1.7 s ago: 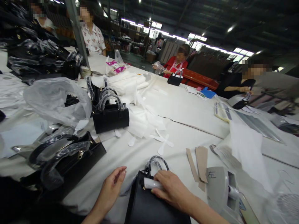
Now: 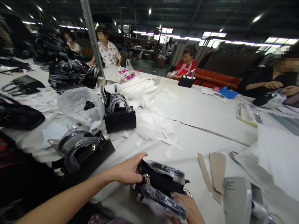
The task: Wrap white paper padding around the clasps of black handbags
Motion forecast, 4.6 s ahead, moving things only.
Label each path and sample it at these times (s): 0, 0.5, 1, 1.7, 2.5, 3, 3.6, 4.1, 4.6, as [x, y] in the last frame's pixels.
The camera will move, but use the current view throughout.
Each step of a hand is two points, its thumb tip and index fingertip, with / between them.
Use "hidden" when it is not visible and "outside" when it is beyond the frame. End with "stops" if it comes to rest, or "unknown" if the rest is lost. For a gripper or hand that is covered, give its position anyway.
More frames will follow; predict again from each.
black handbag with plastic-wrapped handles: [163, 187] [161, 188] [159, 188] [160, 191] [163, 188] [163, 187] [159, 182] [156, 184] [151, 184]
beige paper strip: [205, 172] [205, 172] [205, 172] [205, 172] [204, 168] [205, 183] [159, 165] [160, 168] [150, 164]
left hand: [143, 180]/[148, 155] [138, 180]/[151, 153] [134, 174]/[145, 162] [135, 176]/[146, 158] [154, 170]/[160, 161] [155, 163]/[151, 166] [152, 154]/[151, 158] [150, 164]/[149, 162] [150, 165]/[151, 155]

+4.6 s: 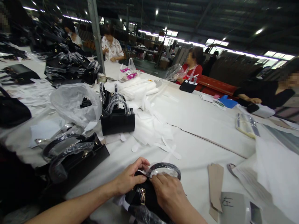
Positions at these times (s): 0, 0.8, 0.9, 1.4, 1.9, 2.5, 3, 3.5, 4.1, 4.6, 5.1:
black handbag with plastic-wrapped handles: [146, 199] [160, 208] [158, 207] [161, 208] [158, 207] [159, 213] [155, 217] [153, 211] [152, 201] [154, 205] [154, 202]
beige paper strip: [146, 175] [164, 188] [162, 189] [161, 189] [160, 187] [159, 188] [158, 192] [158, 190] hidden hidden hidden
beige paper strip: hidden hidden hidden [205, 176] [197, 184] [217, 222] outside outside [145, 222] outside [154, 221]
rolled white paper padding: [121, 201] hidden hidden hidden hidden [121, 201] [119, 197] [107, 206] hidden hidden hidden
left hand: [147, 178]/[148, 166] [151, 176]/[145, 176] [154, 176]/[147, 176] [140, 176]/[140, 171] [126, 193]/[128, 181] outside outside outside [123, 220]/[129, 208] [120, 211]/[133, 210] [120, 209]/[129, 213]
right hand: [156, 180]/[152, 185] [189, 202]/[181, 198] [189, 204]/[181, 199] [203, 187]/[204, 181] [210, 202]/[202, 184] outside/[217, 223] outside outside [166, 220]/outside outside outside

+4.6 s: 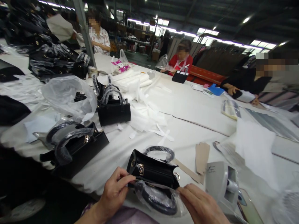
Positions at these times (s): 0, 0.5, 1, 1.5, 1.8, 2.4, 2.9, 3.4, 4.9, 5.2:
black handbag with plastic-wrapped handles: [153, 174] [153, 173] [153, 173] [153, 170] [154, 166] [152, 166] [145, 168] [151, 165] [141, 167] [143, 170]
rolled white paper padding: hidden hidden hidden [122, 168] [122, 171] [123, 175] hidden hidden [130, 158] [131, 160]
left hand: [124, 180]/[135, 177] [125, 180]/[133, 181] [127, 179]/[131, 180] [127, 155]/[126, 159] [141, 165]/[136, 147] [123, 160]/[128, 156] [126, 158]/[125, 163] [124, 157]/[124, 162] [127, 157]/[128, 162] [127, 157]/[129, 162]

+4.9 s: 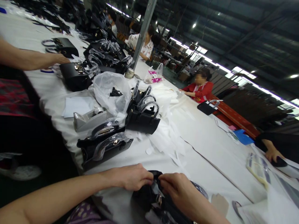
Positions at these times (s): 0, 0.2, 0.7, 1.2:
black handbag with plastic-wrapped handles: [161, 202] [161, 206] [172, 212] [177, 218]
rolled white paper padding: [156, 188] [156, 190] [156, 196] hidden
left hand: [150, 183]/[149, 188] [150, 183]/[149, 189] [154, 187]/[156, 191] [156, 200]/[165, 201]
right hand: [163, 179]/[162, 193] [159, 189]/[153, 191] [196, 204]/[186, 196] unknown

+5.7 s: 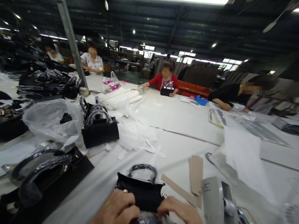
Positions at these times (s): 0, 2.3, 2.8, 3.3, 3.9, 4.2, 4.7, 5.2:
black handbag with plastic-wrapped handles: [141, 194] hidden [130, 179] [137, 207] [146, 212] [148, 217] [135, 223] [135, 220]
beige paper strip: hidden hidden hidden hidden [147, 221] [149, 222] outside [136, 211]
small white paper piece: hidden hidden hidden [160, 174] [154, 177] [156, 181] [151, 182] [155, 170]

